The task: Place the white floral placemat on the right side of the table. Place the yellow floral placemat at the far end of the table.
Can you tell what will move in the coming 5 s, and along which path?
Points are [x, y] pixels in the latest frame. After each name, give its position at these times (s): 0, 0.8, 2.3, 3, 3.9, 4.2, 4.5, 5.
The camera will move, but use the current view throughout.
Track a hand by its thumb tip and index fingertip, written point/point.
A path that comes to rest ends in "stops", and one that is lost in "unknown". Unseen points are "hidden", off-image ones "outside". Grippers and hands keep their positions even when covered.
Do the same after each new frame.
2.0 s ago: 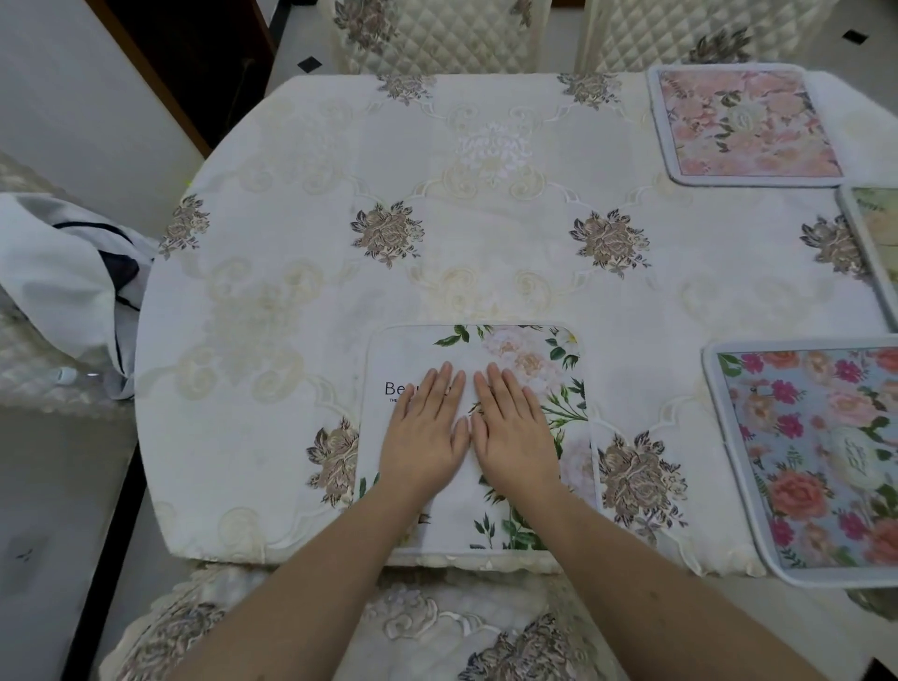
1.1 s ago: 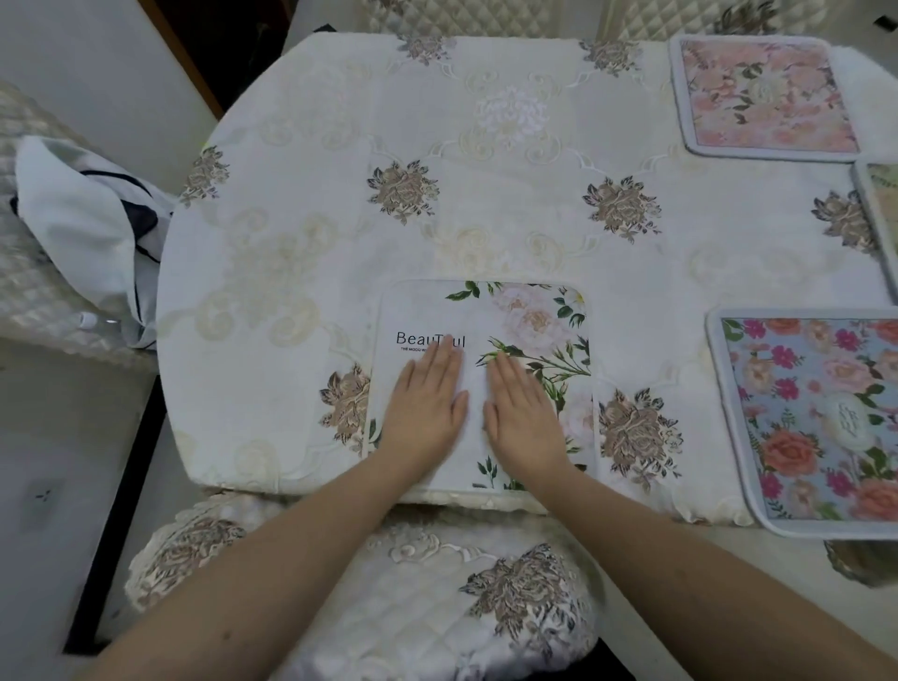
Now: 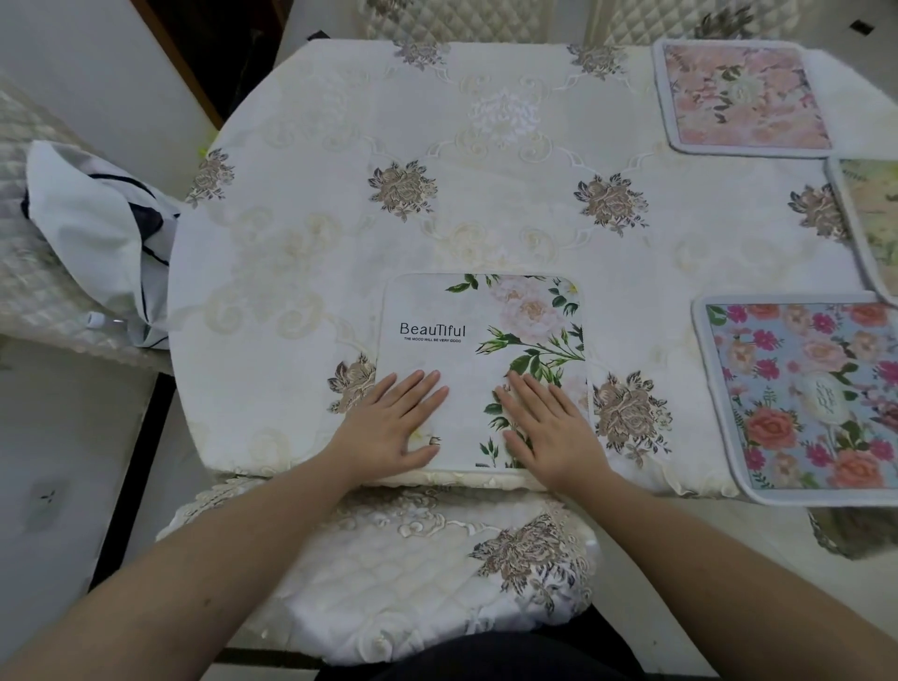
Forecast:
left hand: [433, 441]/[438, 388] [388, 407]/[389, 366] outside outside outside outside outside outside
right hand: [508, 428]/[503, 388] [600, 455]/[608, 422] outside outside outside outside outside outside

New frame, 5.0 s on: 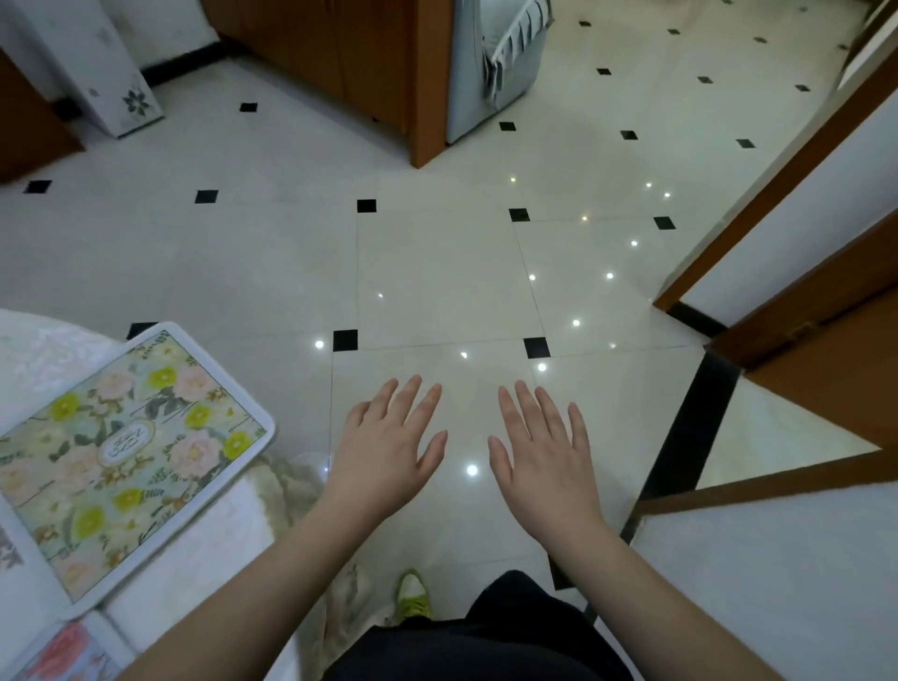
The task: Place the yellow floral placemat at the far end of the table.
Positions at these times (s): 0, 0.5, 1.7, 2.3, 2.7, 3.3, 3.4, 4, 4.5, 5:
left hand: [440, 431]/[429, 385] [451, 332]/[428, 309] [214, 301]/[180, 289] [135, 313]/[98, 333] [122, 331]/[66, 362] [150, 420]/[96, 469] [161, 422]/[117, 473] [189, 438]/[160, 462] [161, 446]/[147, 500] [173, 468]/[114, 505]
right hand: [495, 435]/[508, 384] [495, 331]/[491, 294] [231, 253]/[226, 246] [120, 258]/[94, 265] [93, 296]/[37, 303] [125, 397]/[71, 416] [135, 405]/[85, 425] [153, 409]/[112, 439] [112, 394]/[59, 416] [69, 402]/[8, 408]

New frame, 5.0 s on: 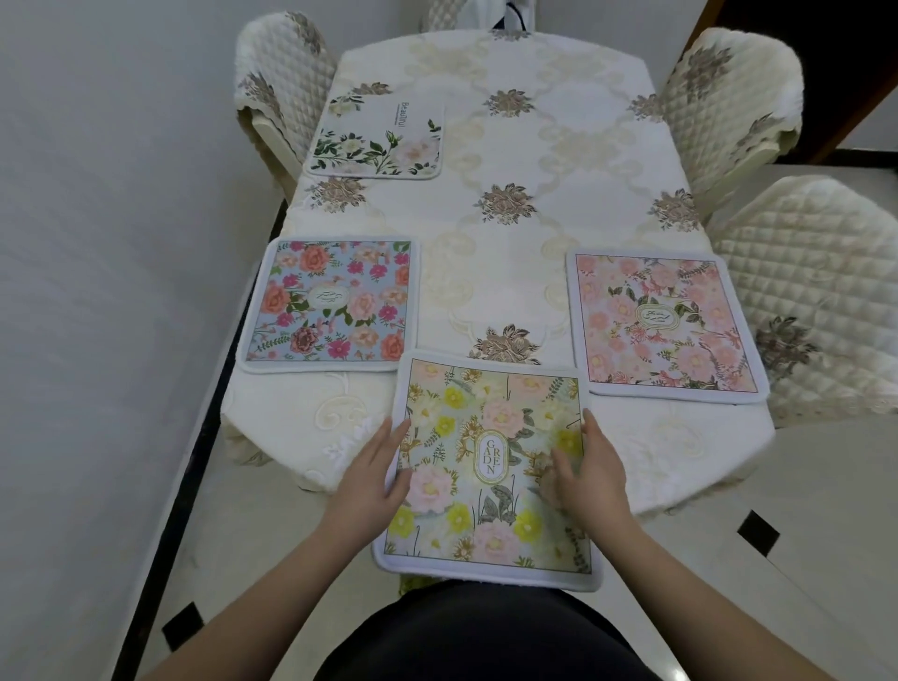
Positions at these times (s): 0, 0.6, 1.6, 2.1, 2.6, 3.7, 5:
yellow floral placemat: [490, 458] [489, 458] [589, 488] outside outside outside outside
left hand: [411, 467]/[409, 419] [400, 457]/[384, 419] [493, 429]/[493, 372] [801, 567]/[854, 504] outside outside outside
right hand: [552, 447]/[584, 411] [579, 443]/[602, 414] [704, 562]/[768, 525] outside outside unknown

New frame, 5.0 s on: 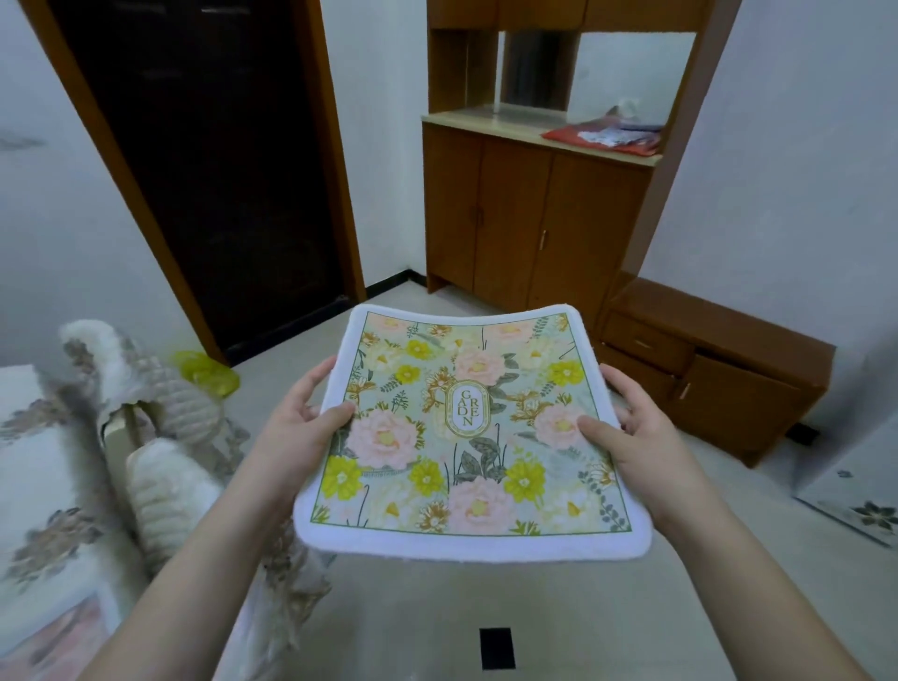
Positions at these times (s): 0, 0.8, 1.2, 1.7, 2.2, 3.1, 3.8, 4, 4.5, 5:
yellow floral placemat: [467, 413] [417, 301] [401, 280] [340, 266] [294, 249] [235, 221] [144, 217] [137, 218] [109, 213] [47, 230]
left hand: [354, 406]/[345, 359] [336, 307]/[327, 276] [330, 288]/[315, 261] [276, 280]/[259, 254] [234, 268]/[216, 244] [184, 238]/[161, 221] [89, 233]/[62, 217] [84, 235]/[59, 218] [65, 225]/[36, 213] [2, 249]/outside
right hand: [574, 418]/[591, 366] [485, 300]/[490, 265] [458, 278]/[462, 247] [393, 264]/[393, 229] [344, 245]/[341, 210] [276, 213]/[267, 191] [189, 209]/[179, 187] [180, 211]/[169, 189] [146, 205]/[131, 192] [80, 217]/[60, 204]

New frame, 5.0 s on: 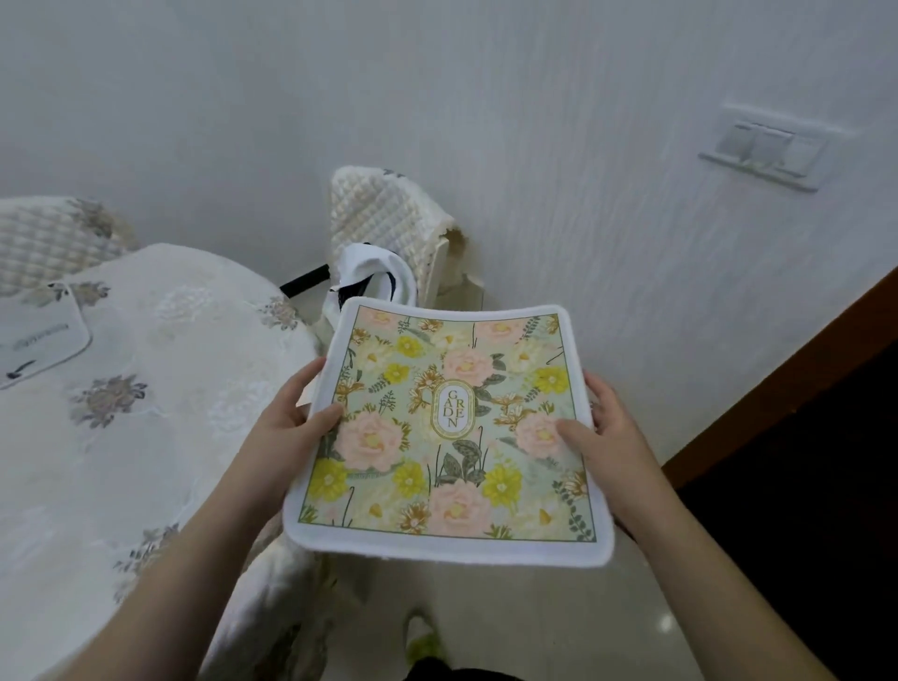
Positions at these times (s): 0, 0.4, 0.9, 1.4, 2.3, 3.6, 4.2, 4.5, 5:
yellow floral placemat: [453, 413] [376, 336] [326, 317] [272, 329] [103, 488] [21, 571] stops
left hand: [342, 402]/[331, 356] [273, 338]/[259, 299] [235, 331]/[208, 303] [183, 364]/[161, 347] outside outside outside [28, 563]/outside [103, 534]/[60, 561]
right hand: [554, 419]/[569, 369] [462, 336]/[470, 288] [399, 307]/[390, 270] [337, 299]/[320, 275] [186, 422]/[168, 417] [111, 488]/[111, 485] [120, 489]/[136, 480] [87, 497]/[83, 502] [80, 532]/[55, 546]

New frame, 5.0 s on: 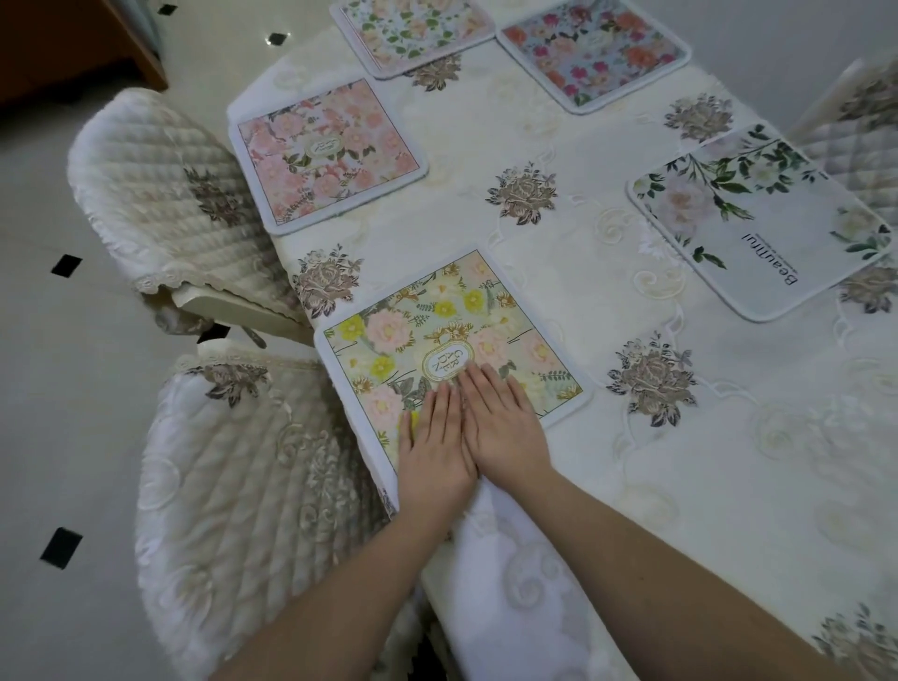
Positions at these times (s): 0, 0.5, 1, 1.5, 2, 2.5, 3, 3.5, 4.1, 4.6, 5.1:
left hand: [462, 434]/[449, 392] [438, 442]/[408, 393] [379, 417]/[351, 381] [424, 389]/[408, 350] [417, 391]/[391, 349] [386, 396]/[347, 359] [380, 332]/[366, 307] [396, 322]/[384, 289] [383, 332]/[356, 296] [368, 337]/[334, 302] [353, 356]/[319, 327]
right hand: [469, 411]/[467, 379] [517, 390]/[517, 354] [523, 369]/[521, 336] [425, 369]/[418, 338] [448, 355]/[445, 318] [505, 329]/[507, 298] [412, 323]/[403, 291] [403, 315]/[398, 282] [435, 293]/[445, 257] [450, 285]/[464, 250] [516, 305]/[540, 275]

